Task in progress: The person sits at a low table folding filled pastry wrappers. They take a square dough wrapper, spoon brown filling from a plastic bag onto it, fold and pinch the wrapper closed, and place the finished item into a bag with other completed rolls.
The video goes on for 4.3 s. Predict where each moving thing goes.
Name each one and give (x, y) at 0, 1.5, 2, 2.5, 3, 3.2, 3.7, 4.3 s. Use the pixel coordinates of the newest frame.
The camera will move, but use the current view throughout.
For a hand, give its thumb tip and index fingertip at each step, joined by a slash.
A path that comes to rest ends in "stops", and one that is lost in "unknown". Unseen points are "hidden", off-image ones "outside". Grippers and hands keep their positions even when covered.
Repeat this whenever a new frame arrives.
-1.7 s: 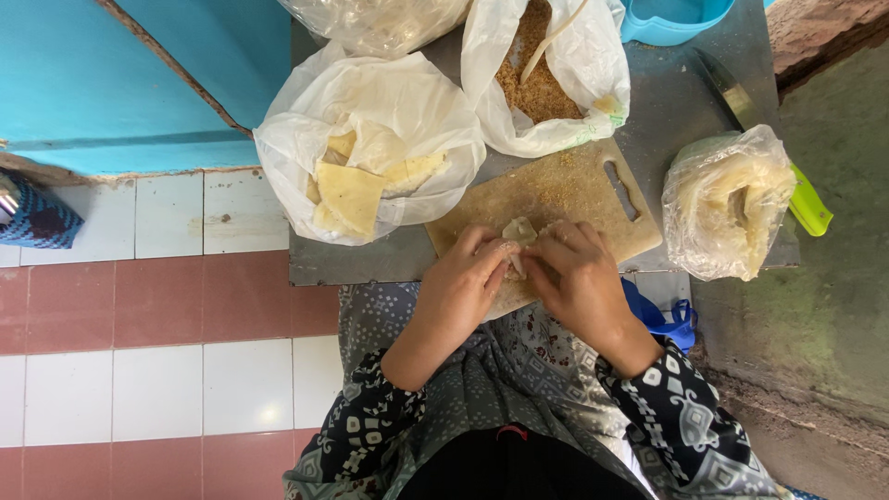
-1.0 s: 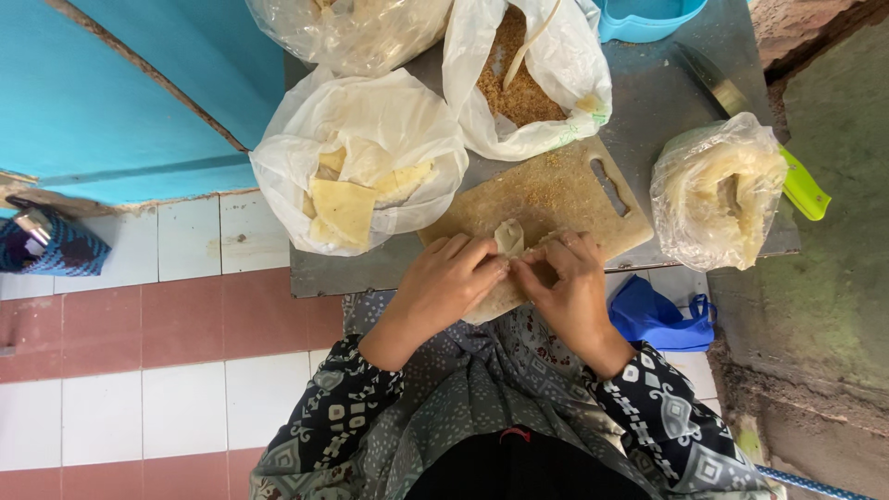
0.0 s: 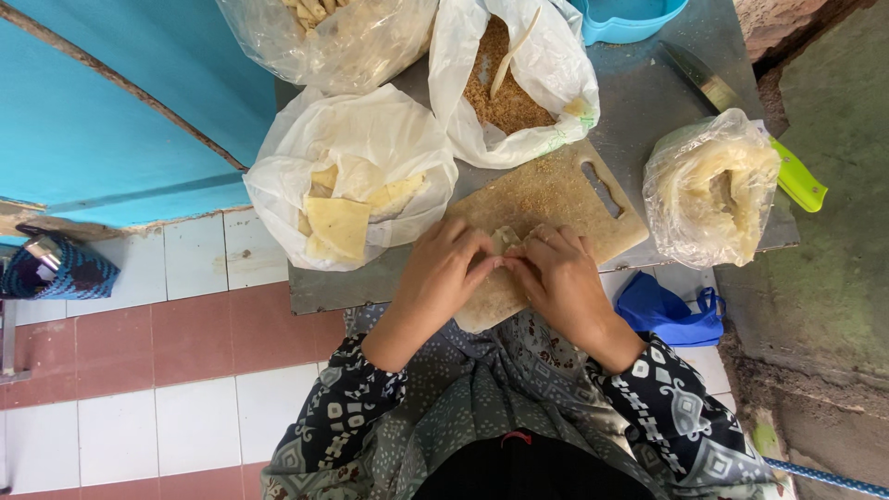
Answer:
pale pastry wrapper (small roll): (506, 246) (499, 266) (509, 257) (519, 247) (420, 196) hidden hidden hidden
pale triangular pastry wrapper: hidden hidden hidden hidden hidden hidden (304, 207) (379, 190)
left hand: (494, 260)/(486, 245) (484, 294)/(485, 266) (477, 278)/(461, 233) (454, 288)/(451, 245) (362, 272)/(337, 243) (326, 265)/(296, 241) (286, 230)/(288, 220) (320, 212)/(312, 195)
right hand: (509, 267)/(513, 255) (518, 297)/(508, 268) (505, 285)/(504, 231) (533, 260)/(533, 234) (438, 202)/(430, 178) outside (310, 209)/(313, 201) (405, 163)/(394, 158)

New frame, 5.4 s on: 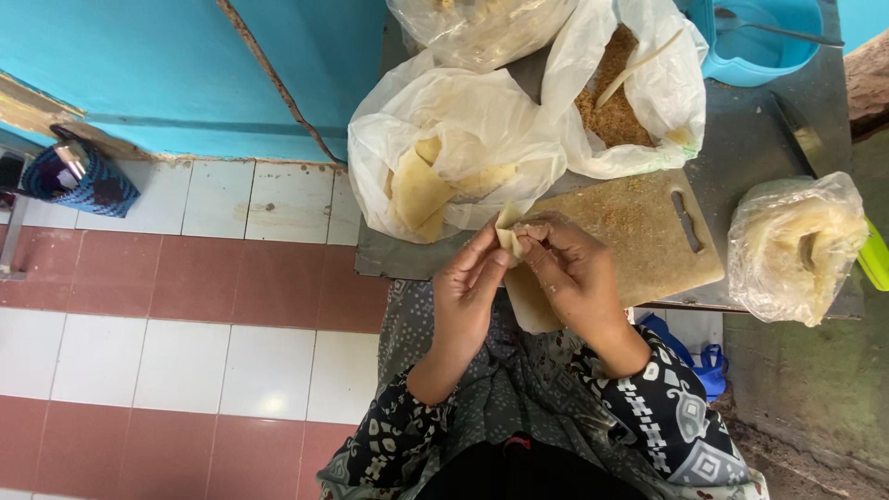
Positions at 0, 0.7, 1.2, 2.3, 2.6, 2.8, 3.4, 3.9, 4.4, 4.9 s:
pale triangular pastry wrapper: (508, 233) (493, 244) (402, 250) (645, 302) (582, 299) (576, 304) (596, 278) (597, 266) (576, 274) (576, 274)
small scrap of pastry wrapper: hidden hidden hidden hidden hidden hidden hidden hidden (506, 181) (549, 272)
left hand: (501, 256)/(494, 218) (481, 262)/(473, 256) (379, 251)/(377, 227) (616, 298)/(628, 277) (587, 291)/(582, 279) (586, 300)/(582, 290) (590, 278)/(595, 254) (588, 255)/(573, 239) (495, 183)/(495, 171) (549, 268)/(543, 255)
right hand: (522, 245)/(514, 236) (503, 241)/(508, 224) (487, 200)/(458, 159) (672, 315)/(663, 296) (643, 296)/(637, 273) (775, 292)/(774, 263) (821, 275)/(798, 266) (846, 296)/(820, 281) (806, 313)/(818, 298) (859, 311)/(849, 289)

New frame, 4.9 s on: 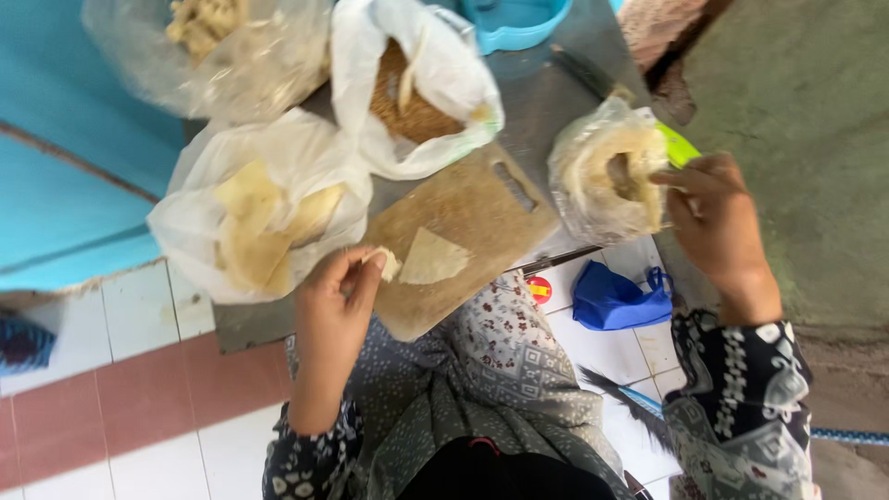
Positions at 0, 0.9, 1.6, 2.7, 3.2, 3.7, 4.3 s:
small scrap of pastry wrapper: (385, 262) (433, 287) (411, 285) hidden (458, 315) (448, 303) (446, 280)
left hand: (382, 259)/(374, 250) (428, 292)/(423, 264) (416, 291)/(411, 278) (423, 315)/(420, 299) (451, 316)/(450, 297) (438, 312)/(428, 304) (428, 275)/(420, 267)
right hand: (669, 194)/(653, 178) (650, 169)/(625, 160) (672, 190)/(630, 183) (685, 219)/(645, 204) (475, 303)/(464, 256) (463, 286)/(459, 236) (463, 273)/(453, 230)

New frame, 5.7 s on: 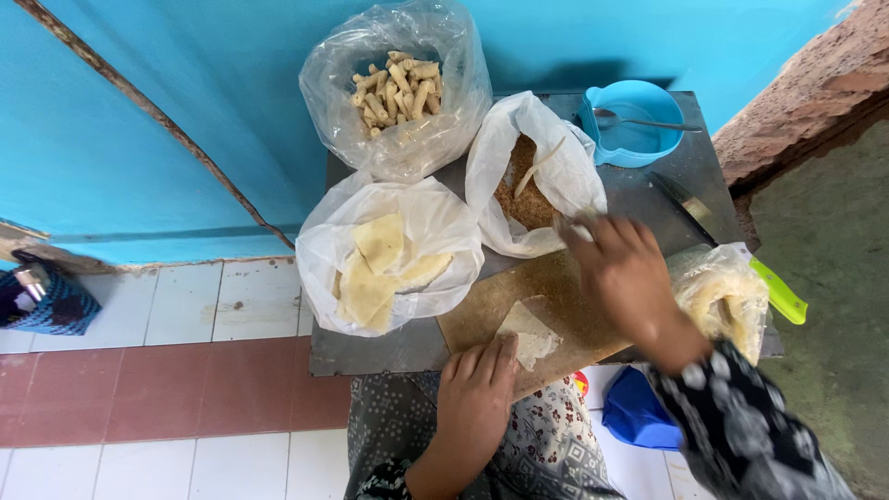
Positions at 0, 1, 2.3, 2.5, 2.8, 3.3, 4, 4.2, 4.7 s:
cream plastic spoon: (532, 172) (550, 201) (547, 348) (549, 347) (538, 219) (528, 230) stops
left hand: (512, 370)/(510, 336) (508, 347)/(501, 325) (510, 347)/(501, 339) (514, 348)/(505, 337) stops
right hand: (584, 261)/(556, 230) (578, 193)/(570, 187) (588, 400)/(568, 368) (586, 395)/(571, 371) (570, 256)/(556, 230) (555, 342)/(557, 314) (561, 342)/(569, 306) (554, 345)/(565, 309) (540, 339)/(550, 305)

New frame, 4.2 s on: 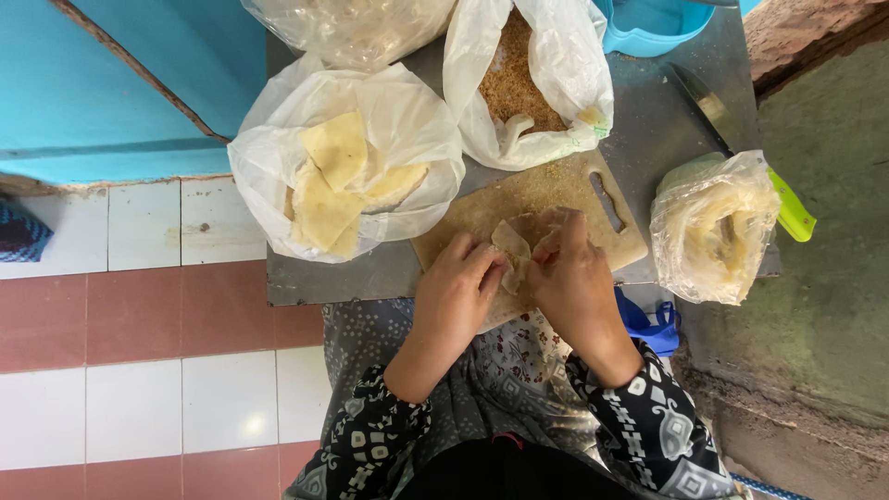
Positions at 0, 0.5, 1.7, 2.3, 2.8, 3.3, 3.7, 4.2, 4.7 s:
pale triangular pastry wrapper: (513, 254) (507, 249) (509, 239) (504, 232) (509, 235) (502, 228) (506, 225) (488, 213) hidden
left hand: (502, 267)/(496, 261) (500, 263)/(493, 250) (502, 258)/(494, 250) (498, 244)/(487, 241) (500, 258)/(498, 240) (494, 247)/(494, 215) (482, 247)/(481, 193) (310, 239)/(220, 212) (311, 224)/(299, 201)
right hand: (537, 260)/(551, 220) (522, 253)/(536, 216) (519, 260)/(535, 226) (512, 249)/(521, 214) (509, 257)/(524, 228) (507, 248)/(515, 219) (516, 241)/(523, 197) (492, 215)/(488, 180) outside

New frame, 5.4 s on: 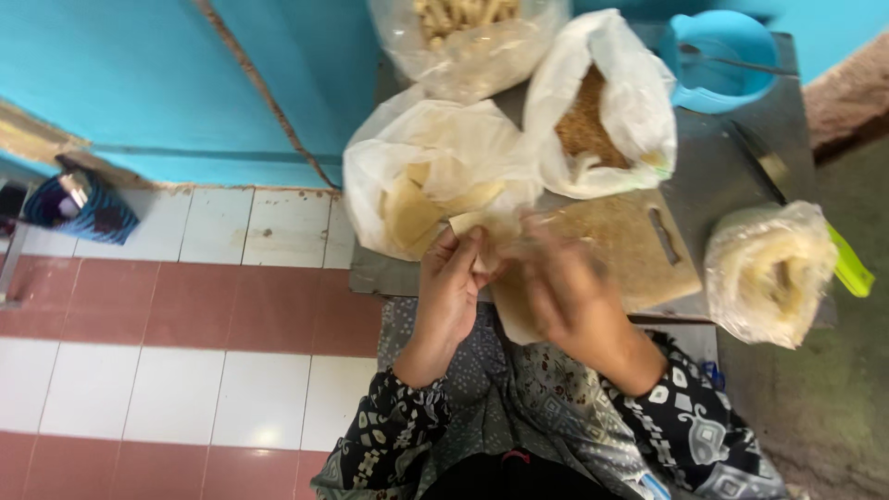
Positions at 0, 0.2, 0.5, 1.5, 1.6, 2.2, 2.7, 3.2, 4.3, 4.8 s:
pale triangular pastry wrapper: (482, 236) (560, 294) (580, 304) (550, 292) stops
cream plastic spoon: (583, 165) (583, 165) (583, 165) (583, 165) (583, 165) (583, 165) (564, 193) (650, 149) (634, 172) (569, 291)
left hand: (473, 234)/(487, 226) (556, 291)/(565, 281) (561, 296)/(563, 286) (532, 295)/(523, 271) (531, 296)/(521, 274) (525, 290)/(515, 281) (532, 274)/(524, 266) (527, 277)/(521, 270) (524, 286)/(522, 280) (531, 292)/(529, 281)
right hand: (528, 267)/(536, 203) (589, 290)/(618, 224) (623, 311)/(655, 274) (801, 322)/(773, 287) (672, 314)/(638, 283) (641, 266)/(616, 232) (587, 194)/(572, 177) (676, 119)/(680, 113) (709, 160)/(694, 164) (616, 296)/(613, 289)

